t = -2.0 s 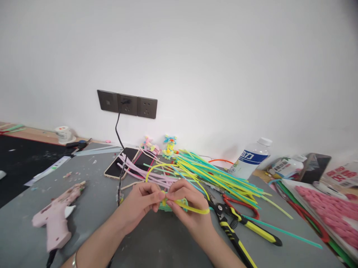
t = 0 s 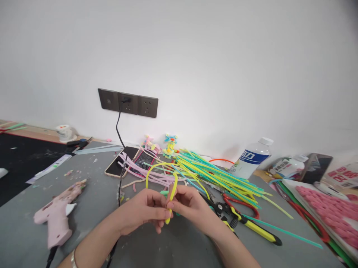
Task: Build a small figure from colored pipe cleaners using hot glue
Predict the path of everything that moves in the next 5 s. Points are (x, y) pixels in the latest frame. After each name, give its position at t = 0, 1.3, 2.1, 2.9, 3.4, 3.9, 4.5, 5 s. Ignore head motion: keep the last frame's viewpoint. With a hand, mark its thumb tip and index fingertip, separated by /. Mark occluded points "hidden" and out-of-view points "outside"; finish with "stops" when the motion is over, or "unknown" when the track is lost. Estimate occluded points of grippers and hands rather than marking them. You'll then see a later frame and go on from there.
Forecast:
yellow pipe cleaner being coiled: (172, 197) (178, 200) (175, 199) (174, 213) (175, 203) (174, 197) (173, 195) (171, 195)
left hand: (175, 215)/(170, 216) (170, 194)/(166, 200) (167, 191)/(164, 190) (171, 224)/(167, 223) (170, 216)/(168, 211) (173, 209)/(172, 207) (172, 202)/(168, 200) (167, 184)/(161, 190)
right hand: (166, 204)/(168, 208) (171, 196)/(170, 201) (167, 201)/(169, 200) (165, 222)/(169, 218) (166, 209)/(171, 208) (168, 193)/(172, 199) (167, 193)/(175, 198) (171, 190)/(177, 196)

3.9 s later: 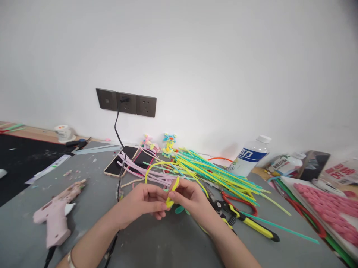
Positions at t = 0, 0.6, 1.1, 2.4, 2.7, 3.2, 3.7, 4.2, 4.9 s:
yellow pipe cleaner being coiled: (172, 195) (171, 193) (169, 193) (168, 200) (168, 198) (168, 203) (170, 221) (171, 205) (170, 191)
left hand: (171, 207)/(170, 205) (170, 200)/(166, 199) (165, 183)/(159, 188) (168, 193)/(161, 197) (168, 192)/(163, 194) (168, 203)/(162, 201) (168, 240)/(163, 204) (171, 214)/(162, 205) (171, 195)/(166, 199)
right hand: (166, 192)/(171, 198) (165, 191)/(174, 196) (169, 188)/(175, 194) (169, 197)/(169, 201) (167, 198)/(167, 202) (169, 202)/(169, 206) (166, 238)/(159, 215) (166, 214)/(172, 207) (169, 190)/(170, 196)

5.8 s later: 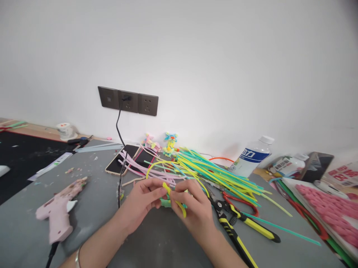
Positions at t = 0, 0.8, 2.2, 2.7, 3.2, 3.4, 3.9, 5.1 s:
yellow pipe cleaner being coiled: (169, 192) (167, 192) (172, 200) (168, 194) (168, 193) (167, 190) (165, 193) (171, 207)
left hand: (170, 189)/(167, 189) (170, 189)/(165, 190) (172, 206)/(170, 198) (170, 192)/(168, 192) (172, 194)/(164, 194) (169, 190)/(162, 190) (167, 189)/(160, 190) (174, 205)/(171, 205)
right hand: (172, 193)/(171, 203) (170, 194)/(169, 197) (174, 192)/(174, 197) (173, 200)/(167, 201) (173, 200)/(171, 207) (173, 198)/(169, 201) (170, 200)/(167, 203) (171, 214)/(177, 212)

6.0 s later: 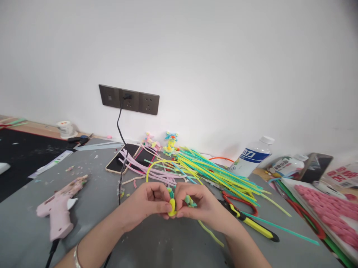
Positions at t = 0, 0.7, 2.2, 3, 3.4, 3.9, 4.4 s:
yellow pipe cleaner being coiled: (173, 207) (172, 199) (173, 194) (170, 188) (170, 191) stops
left hand: (177, 207)/(168, 203) (175, 199)/(171, 197) (166, 192)/(171, 196) (164, 190)/(168, 191) (166, 190)/(169, 195) (166, 191)/(162, 184) (167, 190)/(166, 194)
right hand: (173, 216)/(178, 215) (177, 198)/(179, 201) (176, 185)/(176, 191) (173, 188)/(172, 187) (170, 192)/(169, 190) (173, 193)/(169, 193) (171, 195)/(171, 193)

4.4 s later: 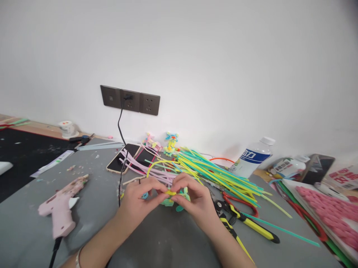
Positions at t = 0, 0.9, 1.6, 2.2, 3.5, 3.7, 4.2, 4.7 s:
yellow pipe cleaner being coiled: (171, 194) (176, 217) (177, 220) (174, 201) (177, 214) (178, 223) (180, 237) (176, 238)
left hand: (167, 190)/(166, 194) (176, 222)/(177, 221) (175, 223)/(175, 222) (172, 198)/(173, 195) (177, 219)/(174, 217) (177, 227)/(176, 228) (177, 238)/(176, 243) (171, 240)/(171, 242)
right hand: (171, 196)/(171, 193) (179, 223)/(179, 218) (177, 219)/(177, 221) (177, 205)/(178, 202) (176, 214)/(178, 211) (176, 225)/(178, 220) (198, 166)/(194, 178) (193, 166)/(189, 179)

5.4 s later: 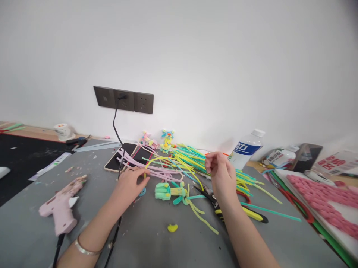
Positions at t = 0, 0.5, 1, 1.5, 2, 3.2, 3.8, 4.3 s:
long arched yellow pipe cleaner: (170, 160) (167, 155) (188, 175) (161, 157) (150, 162) stops
short yellow pipe cleaner: hidden hidden hidden (190, 174) (170, 175) (159, 181) (157, 181) (153, 186)
black and yellow cutters: (215, 201) (215, 201) (215, 201) (215, 201) (215, 201) (222, 208) (232, 209) (245, 210)
left hand: (147, 177)/(150, 176) (148, 167)/(151, 159) (158, 187)/(170, 191) (147, 171)/(149, 163) (152, 171)/(155, 164) (163, 178)/(165, 185) (163, 178)/(164, 178) (159, 179)/(163, 177)
right hand: (219, 151)/(206, 159) (201, 156)/(189, 164) (191, 166)/(182, 178) (193, 176)/(191, 174) (180, 171)/(177, 173) (236, 232)/(234, 232) unknown

